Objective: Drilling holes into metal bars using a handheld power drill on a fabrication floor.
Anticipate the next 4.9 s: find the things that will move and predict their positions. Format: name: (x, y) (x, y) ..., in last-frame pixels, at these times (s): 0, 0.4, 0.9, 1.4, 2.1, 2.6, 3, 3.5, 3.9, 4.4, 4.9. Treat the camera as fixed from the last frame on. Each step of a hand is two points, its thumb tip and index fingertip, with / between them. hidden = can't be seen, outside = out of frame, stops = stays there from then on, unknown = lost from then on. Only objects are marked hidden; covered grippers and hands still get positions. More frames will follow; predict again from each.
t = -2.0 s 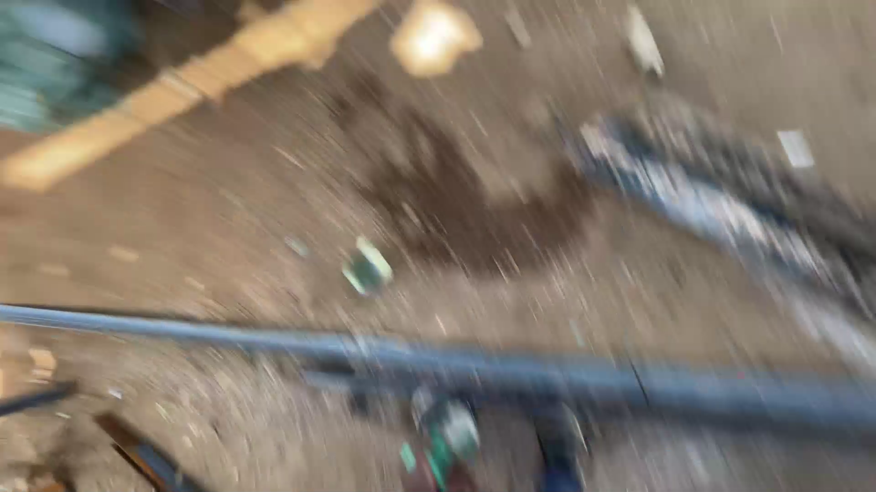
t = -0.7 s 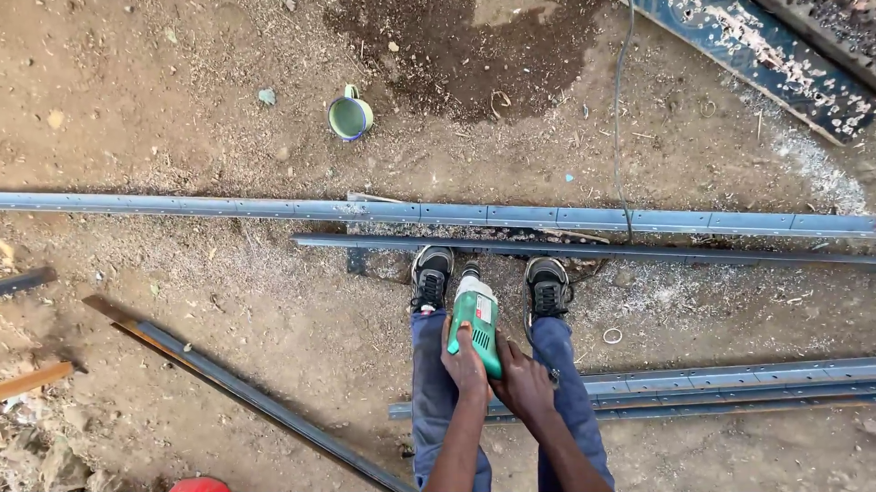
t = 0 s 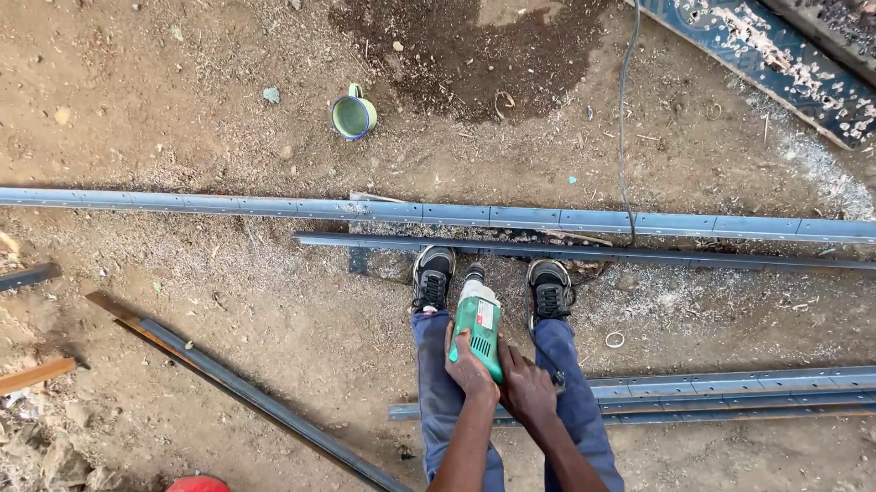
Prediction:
green and silver power drill: (478, 324) (480, 323) (479, 322) (481, 322) (480, 320) (485, 310) (474, 307) (483, 304) (482, 305) (478, 307) (472, 309)
left hand: (464, 333)/(453, 321) (466, 334)/(455, 321) (466, 333)/(454, 321) (469, 334)/(456, 321) (469, 332)/(457, 319) (471, 306)/(461, 308) (464, 306)/(458, 307) (478, 313)/(468, 309) (475, 314)/(468, 310) (464, 297)/(459, 321) (458, 293)/(460, 320)
right hand: (498, 378)/(502, 335) (497, 378)/(504, 335) (500, 378)/(503, 335) (502, 378)/(506, 335) (502, 375)/(507, 334) (517, 363)/(511, 322) (502, 356)/(493, 321) (510, 363)/(502, 322) (502, 361)/(500, 320) stops

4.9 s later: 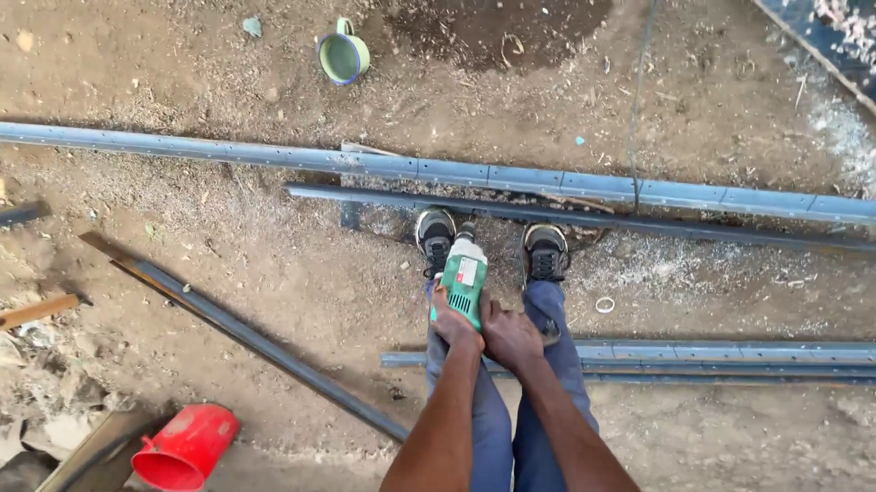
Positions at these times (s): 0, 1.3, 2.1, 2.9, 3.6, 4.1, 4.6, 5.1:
left hand: (450, 266)/(452, 290) (453, 288)/(446, 283) (453, 285)/(447, 279) (445, 280)/(439, 275) (450, 283)/(444, 278) (448, 280)/(444, 275) (447, 270)/(450, 273) (437, 259)/(437, 282)
right hand: (490, 332)/(485, 292) (480, 338)/(481, 299) (484, 333)/(481, 296) (487, 335)/(485, 296) (482, 331)/(483, 291) (486, 329)/(484, 290) (488, 324)/(484, 287) (480, 317)/(478, 280)

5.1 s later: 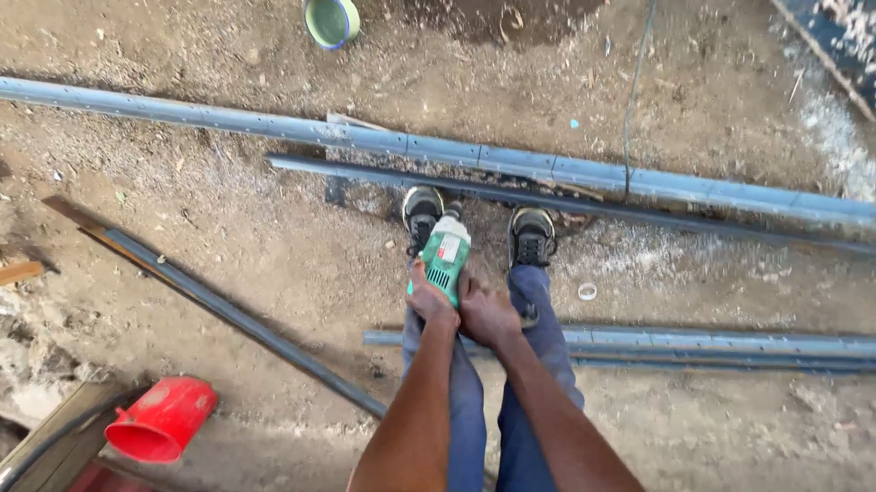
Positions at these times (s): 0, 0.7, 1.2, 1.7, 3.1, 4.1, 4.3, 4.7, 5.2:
left hand: (426, 249)/(424, 271) (430, 265)/(425, 263) (434, 259)/(425, 253) (443, 256)/(430, 252) (436, 247)/(434, 264) (435, 249)/(428, 268) stops

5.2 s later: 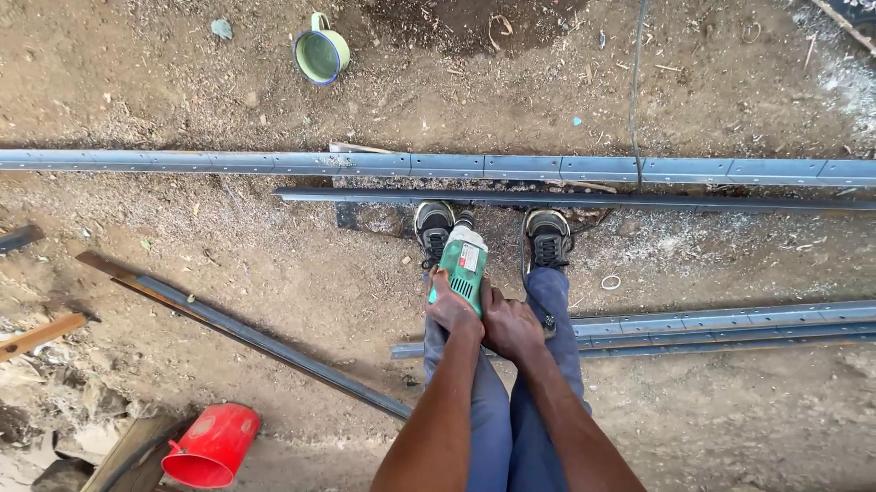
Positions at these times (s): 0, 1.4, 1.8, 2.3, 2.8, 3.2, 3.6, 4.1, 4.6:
green and silver power drill: (464, 264) (463, 267) (460, 270) (468, 270) (464, 273) (463, 276) (465, 331) (466, 312) (425, 278)
left hand: (448, 262)/(443, 285) (450, 263)/(447, 284) (440, 267)/(443, 282) (457, 279)/(450, 277) (449, 273)/(455, 276) (447, 274)/(448, 280) (448, 337)/(435, 321) (445, 273)/(464, 275) (413, 238)/(435, 244)
right hand: (485, 322)/(486, 279) (481, 322)/(485, 284) (485, 326)/(484, 285) (494, 324)/(494, 283) (501, 320)/(489, 282) (499, 323)/(493, 292) (505, 380)/(500, 336) (493, 363)/(492, 322) (434, 326)/(433, 277)

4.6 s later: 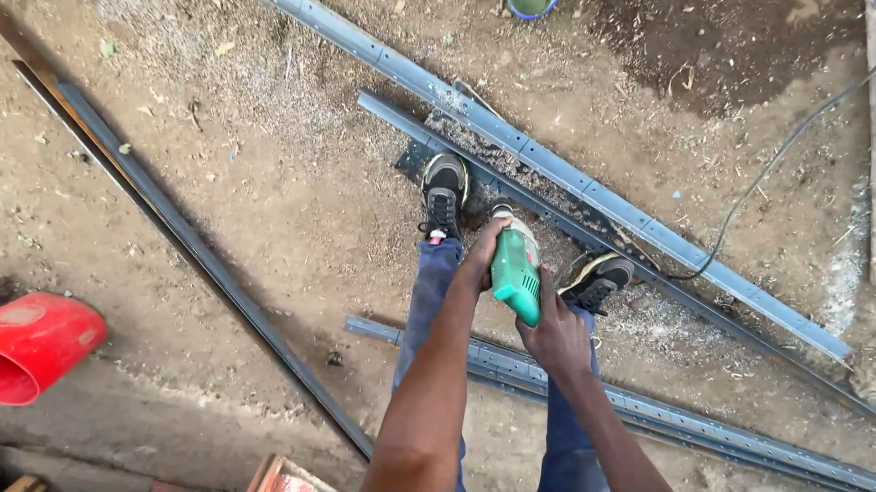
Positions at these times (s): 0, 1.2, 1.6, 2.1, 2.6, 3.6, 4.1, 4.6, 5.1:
green and silver power drill: (515, 265) (523, 248) (516, 242) (507, 244) (505, 241) (491, 252) (485, 257) stops
left hand: (517, 218)/(522, 235) (501, 208)/(511, 223) (518, 234)/(501, 235) (526, 243)/(486, 252) (508, 228)/(481, 254) (493, 229)/(472, 257) (465, 254)/(462, 272) (477, 244)/(475, 263) (458, 259)/(471, 265)
right hand: (520, 319)/(543, 269) (535, 297)/(552, 247) (522, 296)/(534, 246) (520, 315)/(527, 254) (519, 307)/(521, 255) (507, 325)/(504, 267) (507, 326)/(502, 268) (506, 325)/(495, 275) (514, 317)/(502, 270)

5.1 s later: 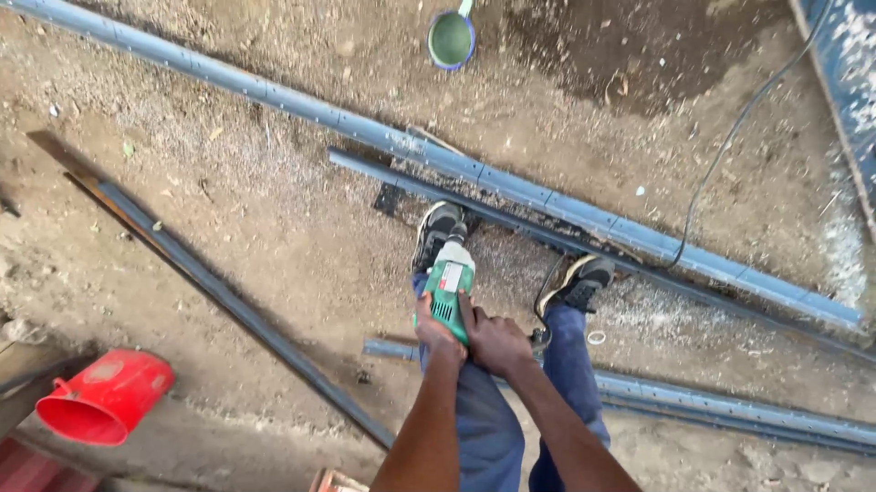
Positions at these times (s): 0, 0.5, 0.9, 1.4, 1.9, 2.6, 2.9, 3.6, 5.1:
left hand: (427, 291)/(443, 292) (426, 292)/(438, 294) (427, 292)/(447, 290) (436, 280)/(448, 288) (442, 285)/(452, 289) (440, 276)/(450, 283) stops

